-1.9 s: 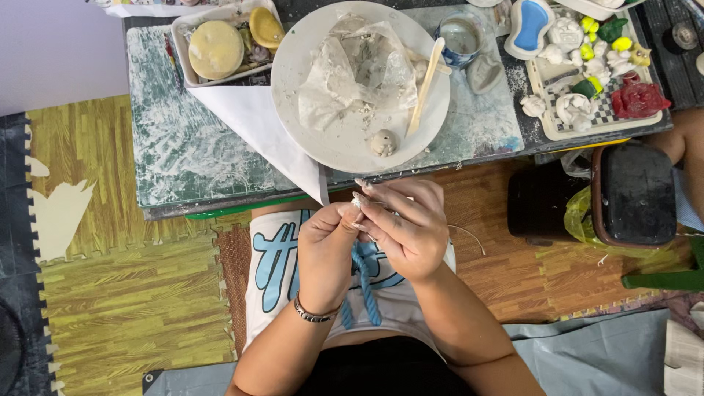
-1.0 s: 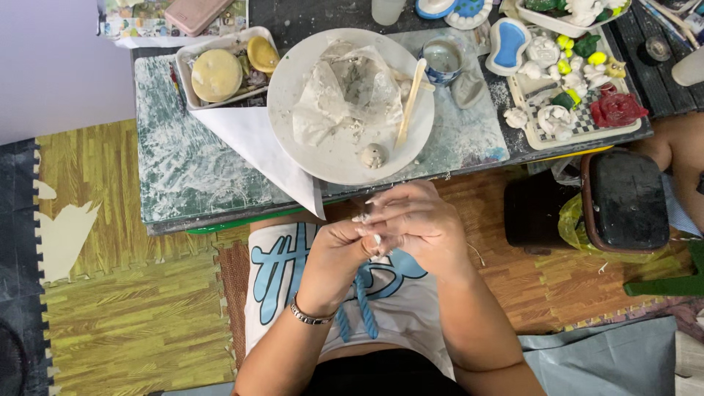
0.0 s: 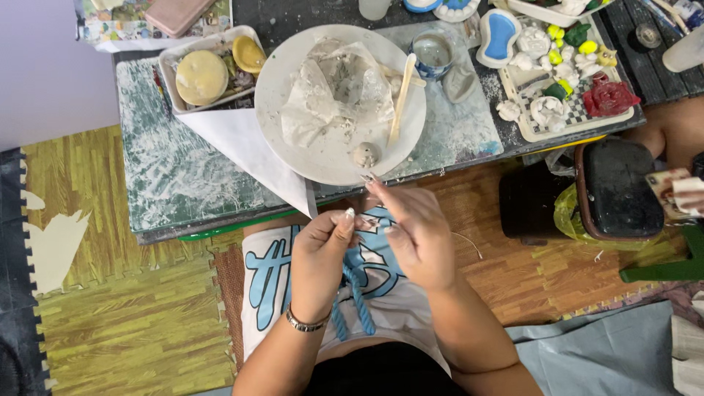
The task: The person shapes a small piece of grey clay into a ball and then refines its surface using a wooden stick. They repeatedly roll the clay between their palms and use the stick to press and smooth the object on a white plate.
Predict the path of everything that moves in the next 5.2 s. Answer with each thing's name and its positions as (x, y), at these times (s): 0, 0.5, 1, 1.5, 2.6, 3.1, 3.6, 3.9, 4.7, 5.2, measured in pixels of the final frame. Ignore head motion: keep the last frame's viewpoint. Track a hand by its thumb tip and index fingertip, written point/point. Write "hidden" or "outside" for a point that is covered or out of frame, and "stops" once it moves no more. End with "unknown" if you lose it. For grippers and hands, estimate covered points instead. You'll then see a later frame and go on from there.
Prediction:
small piece of grey clay: (359, 221) (353, 218) (354, 233) (350, 229) (359, 235) (348, 239) (384, 236) (394, 231) (410, 225) (411, 210)
left hand: (350, 216)/(362, 220) (351, 225)/(357, 225) (355, 236)/(362, 243) (353, 233)/(357, 240) (359, 242)/(366, 243) (355, 245)/(360, 246) (378, 262)/(387, 241) (355, 236)/(376, 242) (327, 191)/(325, 191) (324, 151)/(320, 131)
right hand: (383, 227)/(378, 182) (358, 258)/(358, 214) (357, 254)/(359, 227) (350, 246)/(351, 227) (360, 248)/(366, 227) (353, 246)/(357, 234) (390, 228)/(389, 228) (396, 228)/(398, 223) (404, 221)/(401, 221) (405, 210)/(407, 206)

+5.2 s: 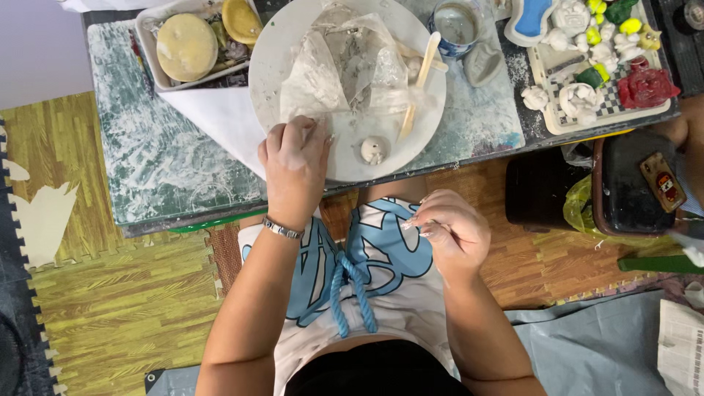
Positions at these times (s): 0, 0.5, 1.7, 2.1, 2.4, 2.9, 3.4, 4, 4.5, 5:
small piece of grey clay: (424, 227) (404, 206) (359, 198) (364, 244) (383, 272) (389, 277) (391, 267) (406, 272) (396, 249) (401, 259)
left hand: (326, 145)/(322, 124) (325, 150)/(326, 119) (365, 202)/(370, 200) (375, 251)/(380, 251) (391, 283)/(391, 289) (381, 282)/(388, 281) (388, 276)/(394, 285) (405, 279)/(408, 291) (389, 259)/(386, 250) (396, 268)/(395, 256)
right hand: (418, 227)/(420, 219) (399, 204)/(399, 201) (363, 202)/(360, 180) (365, 261)/(358, 236) (382, 293)/(366, 274) (386, 310)/(385, 268) (387, 283)/(396, 265) (398, 290)/(410, 276) (431, 291)/(418, 234) (425, 264)/(425, 234)

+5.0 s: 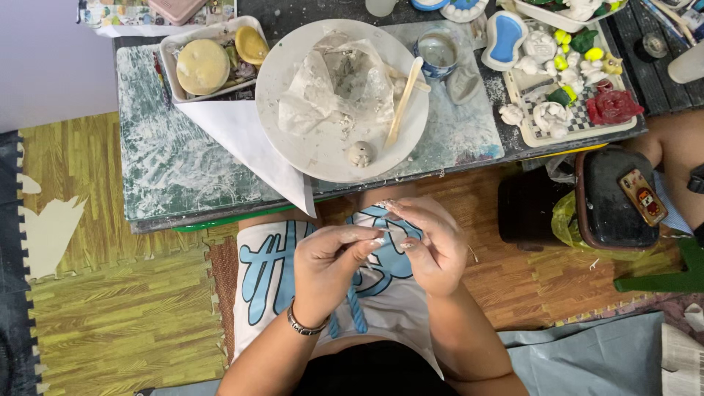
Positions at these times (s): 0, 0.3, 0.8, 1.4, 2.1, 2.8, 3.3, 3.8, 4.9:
small piece of grey clay: (381, 236) (374, 222) (373, 217) (350, 230) (367, 236) (360, 256) hidden hidden hidden
left hand: (375, 245)/(375, 234) (368, 239)/(366, 221) (344, 227)/(361, 240) (353, 238)/(358, 248) (292, 211)/(352, 201) (275, 233)/(341, 181) (344, 271)/(359, 197) (322, 255)/(340, 168) (380, 259)/(378, 205)
right hand: (400, 236)/(399, 208) (397, 241)/(393, 215) (398, 243)/(386, 218) (356, 262)/(353, 232) (363, 246)/(379, 234) (366, 263)/(369, 248) (368, 305)/(359, 214) (365, 294)/(373, 206) (434, 287)/(457, 188)

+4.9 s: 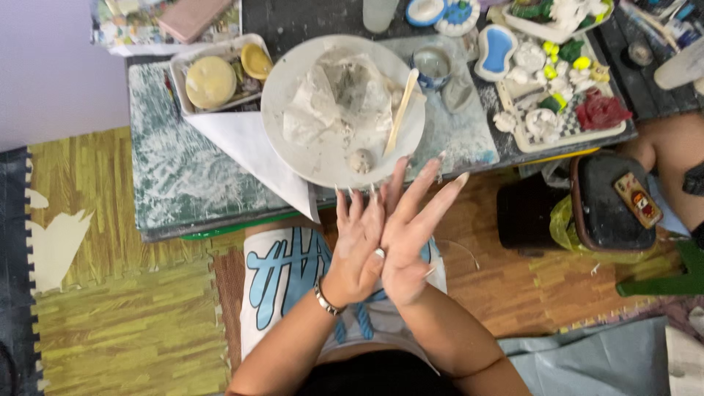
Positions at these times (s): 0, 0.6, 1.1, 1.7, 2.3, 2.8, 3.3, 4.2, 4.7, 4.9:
small piece of grey clay: hidden (366, 177) (334, 153) hidden hidden hidden hidden hidden hidden hidden
left hand: (381, 252)/(378, 200) (350, 192)/(351, 188) (338, 160)/(347, 171) (322, 142)/(349, 146) (329, 161)/(346, 166) (324, 157)/(337, 158) (324, 156)/(338, 161) (255, 178)/(304, 145) (276, 219)/(326, 152) (316, 237)/(355, 172)
right hand: (434, 270)/(453, 180) (376, 170)/(363, 141) (352, 164)/(334, 142) (363, 107)/(355, 95) outside outside outside (307, 216)/(303, 187) (333, 246)/(337, 168) (350, 262)/(361, 184)

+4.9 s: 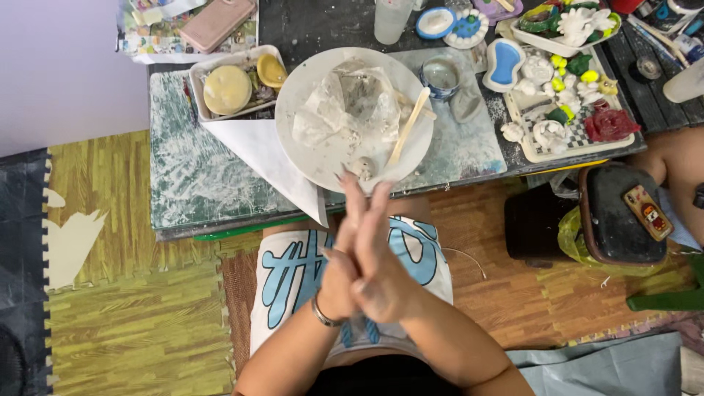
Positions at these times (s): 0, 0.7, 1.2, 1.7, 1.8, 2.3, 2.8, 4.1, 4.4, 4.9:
small piece of grey clay: hidden hidden hidden hidden hidden hidden (420, 244) (360, 236) (377, 232) (407, 225)
left hand: (329, 250)/(366, 185) (290, 254)/(341, 188) (314, 257)/(344, 184) (365, 255)/(371, 187) (351, 244)/(361, 178) (407, 257)/(396, 210) (422, 267)/(414, 226) (321, 223)/(372, 194) (301, 226)/(333, 179) (398, 281)/(401, 224)
right hand: (360, 274)/(373, 198) (342, 255)/(353, 197) (371, 250)/(391, 181) (402, 229)/(417, 168) (391, 243)/(407, 178) (487, 182)/(490, 147) (510, 174)/(523, 153) (367, 231)/(373, 181) (347, 288)/(349, 232) (431, 246)/(432, 171)

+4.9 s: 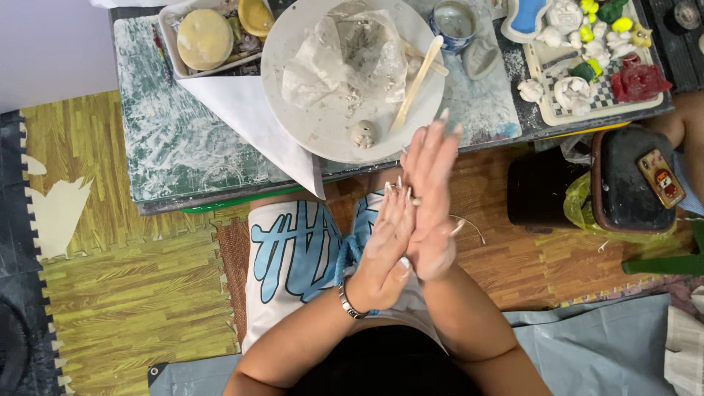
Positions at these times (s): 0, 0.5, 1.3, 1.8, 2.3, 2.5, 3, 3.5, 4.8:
left hand: (403, 262)/(408, 200) (363, 247)/(390, 176) (357, 253)/(367, 159) (300, 244)/(323, 146) (295, 255)/(329, 150) (366, 260)/(380, 176) (387, 262)/(401, 188) (427, 293)/(429, 208) (413, 250)/(408, 189)
right hand: (444, 229)/(447, 142) (400, 266)/(385, 208) (413, 254)/(393, 183) (378, 282)/(358, 219) (375, 288)/(360, 217) (418, 234)/(406, 151) (440, 236)/(448, 143) (507, 201)/(472, 141) (451, 258)/(455, 155)

